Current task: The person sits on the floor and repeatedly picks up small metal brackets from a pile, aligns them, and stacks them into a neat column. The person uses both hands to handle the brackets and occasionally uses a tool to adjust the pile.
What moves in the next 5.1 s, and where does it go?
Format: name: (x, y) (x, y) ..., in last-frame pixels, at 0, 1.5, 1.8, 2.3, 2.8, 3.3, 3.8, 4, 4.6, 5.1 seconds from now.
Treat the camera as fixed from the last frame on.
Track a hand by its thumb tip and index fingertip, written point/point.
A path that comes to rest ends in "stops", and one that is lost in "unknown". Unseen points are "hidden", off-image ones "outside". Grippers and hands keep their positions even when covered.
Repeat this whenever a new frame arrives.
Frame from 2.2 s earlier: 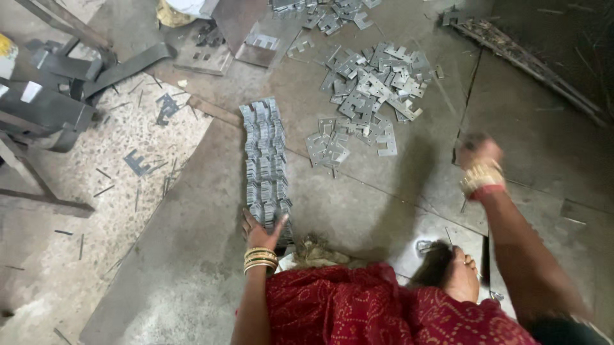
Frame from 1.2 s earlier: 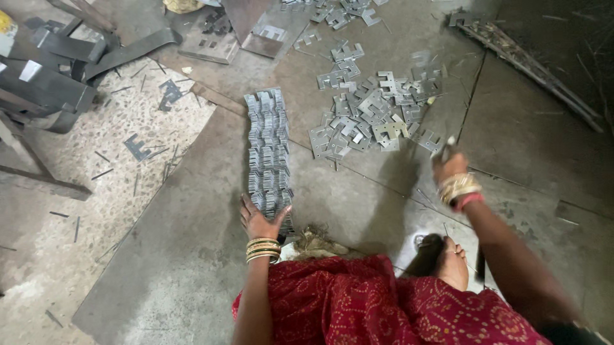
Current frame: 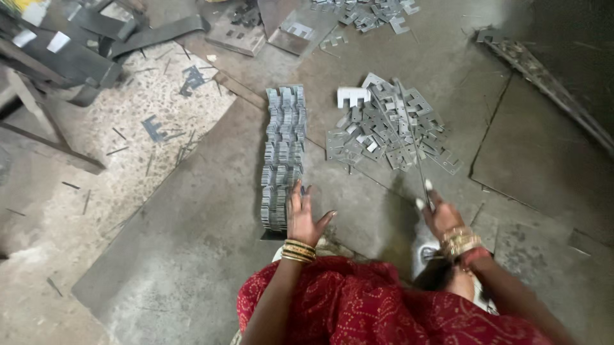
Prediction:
long metal tongs: (417, 163) (508, 205) (510, 197) stops
pile of loose E-shaped metal brackets: (386, 125) (393, 163) (389, 167) (379, 176) (380, 182) (386, 177) (380, 177) stops
small stack of E-shaped metal brackets: hidden hidden hidden hidden hidden (363, 185) (351, 194) (349, 197) (343, 212) (345, 213)
left hand: (335, 212)/(311, 184) (347, 211)/(327, 181) (334, 220)/(318, 192) (340, 234)/(335, 212) (350, 219)/(342, 206) (366, 203)/(367, 204) (345, 189)/(346, 188) (338, 198)/(339, 195) (343, 212)/(332, 198) (350, 213)/(326, 205)
right hand: (422, 203)/(430, 188) (503, 241)/(519, 225) (444, 171)/(448, 151) (428, 171)/(417, 148) (416, 187)/(419, 181) (401, 183)/(398, 168) (405, 179)/(409, 163) (403, 175)/(407, 164) (423, 156)/(424, 145) (417, 165)/(417, 155)

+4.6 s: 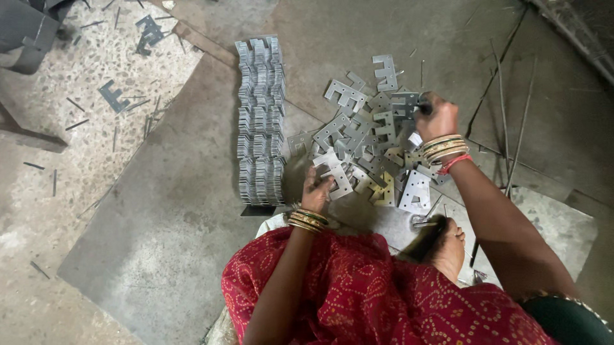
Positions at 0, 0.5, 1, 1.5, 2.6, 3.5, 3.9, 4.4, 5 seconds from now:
small stack of E-shaped metal brackets: (333, 173) (335, 175) (324, 194) (328, 198) (334, 191) stops
left hand: (332, 174)/(321, 160) (339, 175)/(315, 167) (326, 192)/(316, 175) (335, 196)/(322, 179) (341, 185)/(327, 167) (338, 189)/(328, 167) (335, 182)/(319, 169) stops
right hand: (419, 109)/(420, 96) (411, 120)/(412, 108) (375, 128)/(395, 111) (371, 124)/(392, 113) (384, 178)/(379, 162) (366, 135)/(342, 126) (371, 143)/(366, 132) (372, 148)/(362, 131) (386, 134)/(374, 112)

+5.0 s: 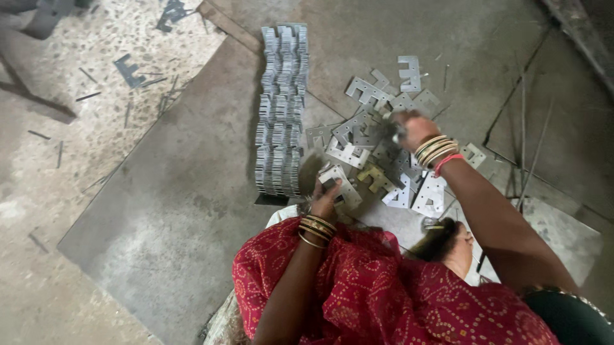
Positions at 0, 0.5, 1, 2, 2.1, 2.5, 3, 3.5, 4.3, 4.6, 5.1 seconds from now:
small stack of E-shaped metal brackets: (340, 187) (356, 195) (371, 202) (366, 199) (367, 197) (370, 193) (367, 186) (363, 186) (367, 194) stops
left hand: (339, 180)/(323, 168) (350, 183)/(347, 177) (366, 184)/(380, 188) (347, 175)/(375, 181) (344, 175)/(375, 178) (342, 171)/(376, 172) (344, 166)/(370, 166) (339, 169)/(369, 168) (343, 175)/(371, 175) (344, 175)/(373, 177) (345, 175)/(369, 180)
right hand: (399, 136)/(389, 113) (454, 166)/(451, 142) (452, 159)/(468, 155) (451, 172)/(448, 153) (458, 166)/(455, 154) (446, 148)/(442, 140) (426, 194)/(424, 188) (468, 71)/(469, 50) (459, 172)/(463, 163) (430, 184)/(430, 166) (420, 179)/(422, 159)

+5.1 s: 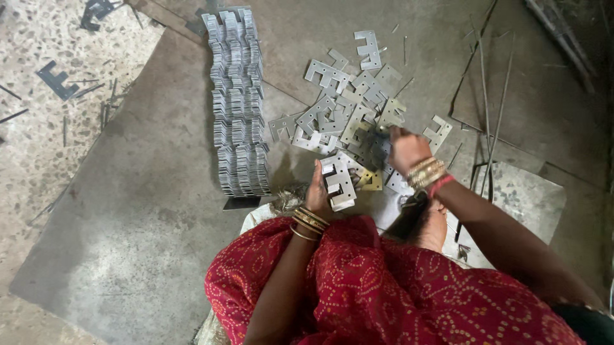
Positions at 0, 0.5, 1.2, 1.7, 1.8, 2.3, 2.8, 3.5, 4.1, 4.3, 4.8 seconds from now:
small stack of E-shaped metal brackets: (339, 182) (335, 187) (337, 182) (333, 178) (331, 179) (336, 178) (338, 177) (324, 178) (324, 176) (321, 174) (327, 177)
left hand: (316, 161)/(341, 163) (315, 165)/(339, 167) (316, 158)/(341, 163) (312, 158)/(335, 158) (310, 159)/(333, 160) (312, 156)/(339, 158) (306, 161)/(321, 152) (293, 160)/(322, 156) (300, 155)/(324, 152) (293, 156)/(320, 151) (294, 156)/(332, 153)
right hand: (391, 155)/(391, 135) (402, 118)/(380, 104) (390, 130)/(405, 112) (383, 146)/(361, 127) (380, 149)/(354, 134) (385, 162)/(367, 147) (392, 155)/(387, 142) (383, 122)/(359, 116) (351, 174)/(358, 147) (364, 155)/(365, 141) (367, 166)/(376, 135)

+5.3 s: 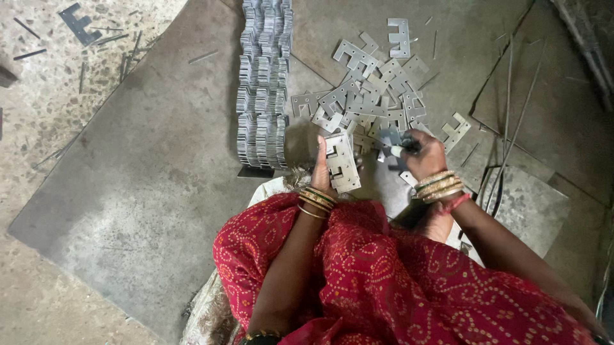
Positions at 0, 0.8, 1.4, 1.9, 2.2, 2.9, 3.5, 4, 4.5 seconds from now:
small stack of E-shaped metal brackets: (341, 163) (344, 169) (345, 168) (353, 170) (350, 169) (345, 169) (332, 166) (340, 161) (336, 162)
left hand: (315, 138)/(349, 144) (322, 142)/(350, 148) (332, 144)/(352, 148) (348, 151)/(359, 154) (345, 151)/(352, 151) (322, 148)/(342, 149) (298, 145)/(306, 134) (315, 142)/(328, 140) (329, 153)/(336, 149)
right hand: (398, 152)/(397, 138) (413, 169)/(443, 158) (429, 170)/(447, 155) (424, 164)/(447, 149) (430, 161)/(434, 152) (406, 146)/(405, 131) (366, 161)/(383, 131) (386, 183)/(383, 178) outside

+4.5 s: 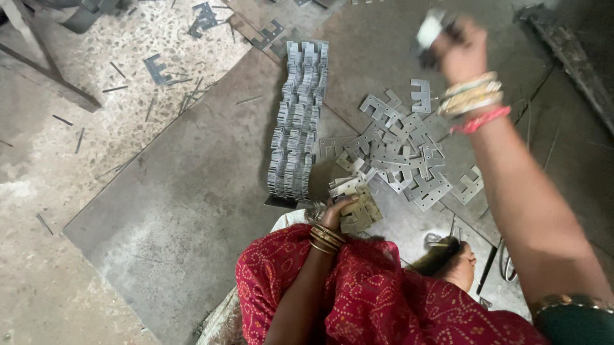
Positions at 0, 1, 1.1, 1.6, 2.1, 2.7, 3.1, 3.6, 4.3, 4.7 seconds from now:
small stack of E-shaped metal brackets: (356, 204) (360, 202) (361, 203) (362, 208) (367, 207) (366, 208) (367, 208) (371, 212) (369, 208) (369, 207)
left hand: (350, 195)/(357, 191) (347, 191)/(353, 187) (352, 192)/(356, 189) (345, 196)/(355, 193) (355, 196)/(364, 193) (353, 193)/(364, 195) (356, 193)/(366, 196) (362, 198)/(371, 198) stops
right hand: (431, 30)/(431, 21) (415, 173)/(414, 160) (409, 179)/(404, 167) (409, 187)/(388, 164) (418, 194)/(408, 172) (394, 199)/(406, 186) (413, 196)/(411, 184) (443, 226)/(431, 196) (433, 229)/(434, 221) (433, 237)/(438, 240)

